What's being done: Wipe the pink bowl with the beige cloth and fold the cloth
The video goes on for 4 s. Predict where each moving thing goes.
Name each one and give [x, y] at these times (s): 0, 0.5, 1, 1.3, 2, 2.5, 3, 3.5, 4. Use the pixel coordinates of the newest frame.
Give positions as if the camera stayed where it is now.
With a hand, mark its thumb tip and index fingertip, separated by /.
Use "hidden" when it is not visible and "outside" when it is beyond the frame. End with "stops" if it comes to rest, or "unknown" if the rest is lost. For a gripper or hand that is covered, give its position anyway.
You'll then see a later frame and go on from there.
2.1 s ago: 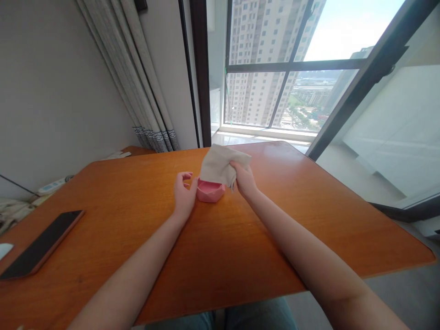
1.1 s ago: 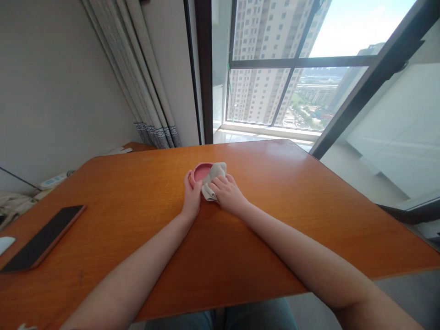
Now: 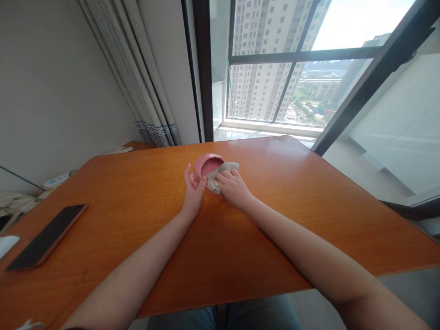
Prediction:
pink bowl: [209, 169] [206, 173] [205, 174] [205, 171] [204, 172] [199, 174] [201, 176] [208, 175] [204, 171]
beige cloth: [219, 177] [218, 178] [217, 181] [218, 179] [213, 186] [212, 191] [215, 186] stops
left hand: [206, 177]/[191, 165] [205, 178]/[196, 165] [204, 180]/[195, 169] [207, 180]/[191, 167] [200, 180]/[195, 169] [193, 177]/[189, 170] [196, 180]/[195, 170] [204, 180]/[195, 168] [202, 178]/[188, 165]

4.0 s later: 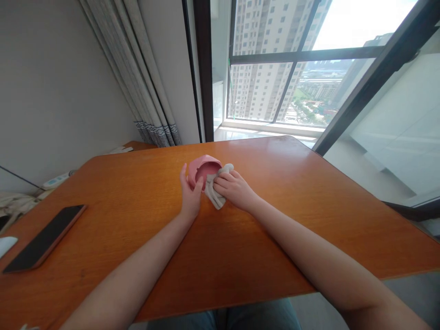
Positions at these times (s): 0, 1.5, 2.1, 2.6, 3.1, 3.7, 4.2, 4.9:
beige cloth: [217, 187] [216, 191] [216, 190] [216, 190] [216, 190] [224, 179] [219, 179] [214, 189]
left hand: [202, 178]/[188, 165] [206, 181]/[194, 167] [205, 181]/[196, 166] [205, 181]/[197, 167] [204, 180]/[195, 166] [203, 177]/[199, 168] [202, 177]/[197, 168] [200, 174]/[194, 169]
right hand: [216, 188]/[215, 189] [215, 189]/[215, 190] [214, 190]/[215, 190] [216, 188]/[216, 188] [216, 189]/[217, 189] [225, 181]/[216, 176] [222, 180]/[215, 177] [211, 191]/[210, 192]

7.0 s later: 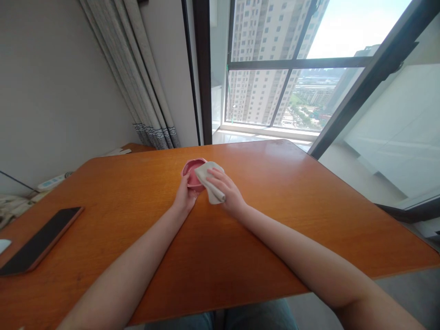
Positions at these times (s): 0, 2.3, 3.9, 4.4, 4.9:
pink bowl: [195, 174] [213, 184] [213, 183] [212, 179] [209, 183]
beige cloth: [211, 182] [229, 173] [227, 169] hidden hidden
left hand: [193, 173]/[198, 170] [201, 176]/[206, 172] [206, 177]/[210, 174] [204, 176]/[206, 173] [199, 177]/[202, 174]
right hand: [213, 191]/[203, 178] [228, 173]/[221, 163] [225, 175]/[218, 163] unknown

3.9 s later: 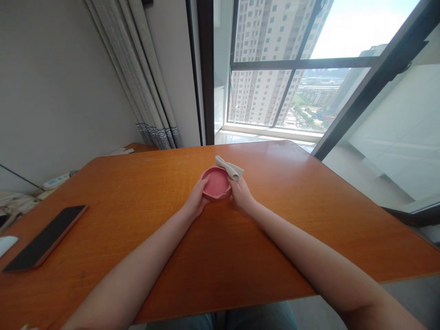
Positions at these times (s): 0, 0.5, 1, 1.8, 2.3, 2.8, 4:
pink bowl: [216, 183] [216, 179] [212, 184] [204, 181] [205, 181] [211, 182] [212, 181]
beige cloth: [231, 170] hidden hidden [225, 192] [227, 189] [223, 198] [225, 196]
left hand: [209, 178]/[213, 175] [207, 177]/[209, 173] [202, 178]/[205, 174] [195, 177]/[196, 173] [194, 177]/[193, 172] [201, 178]/[198, 178] [201, 178]/[200, 175]

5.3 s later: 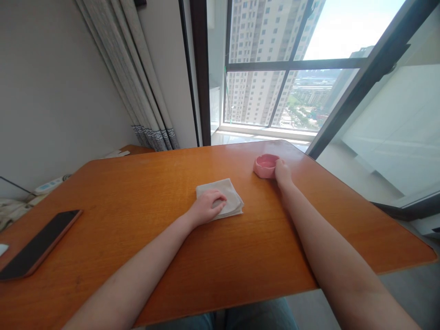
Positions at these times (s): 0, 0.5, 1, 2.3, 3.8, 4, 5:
beige cloth: [221, 198] [221, 198] [220, 198] [222, 194] [197, 201] [197, 201] [200, 197]
left hand: [225, 205]/[229, 204] [229, 213]/[229, 205] [226, 208]/[225, 209] [223, 197]/[223, 198] [174, 190]/[171, 184] [171, 209]/[171, 185] [188, 196]/[187, 185]
right hand: [279, 161]/[273, 161] [280, 164]/[274, 165] [231, 178]/[233, 177] [228, 175]/[232, 182] [217, 196]/[214, 186] [216, 196]/[214, 186] [211, 198]/[215, 183]

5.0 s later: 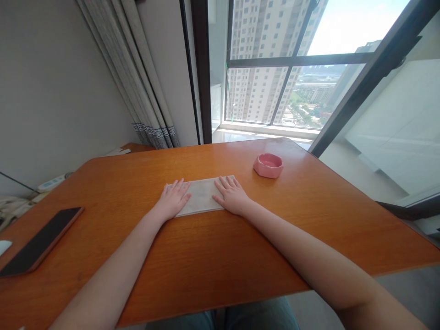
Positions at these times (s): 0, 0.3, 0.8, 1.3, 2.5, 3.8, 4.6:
beige cloth: [201, 195] [197, 194] [188, 193] [194, 194] [200, 195] hidden [294, 196]
left hand: [188, 194]/[187, 183] [171, 190]/[164, 197] [159, 183]/[157, 173] [194, 199]/[195, 183] [204, 198]/[206, 187] [199, 198]/[199, 189] [212, 201]/[219, 195]
right hand: [212, 196]/[215, 182] [213, 195]/[218, 180] [221, 193]/[217, 191] [215, 195]/[211, 192] [219, 186]/[213, 180] unknown

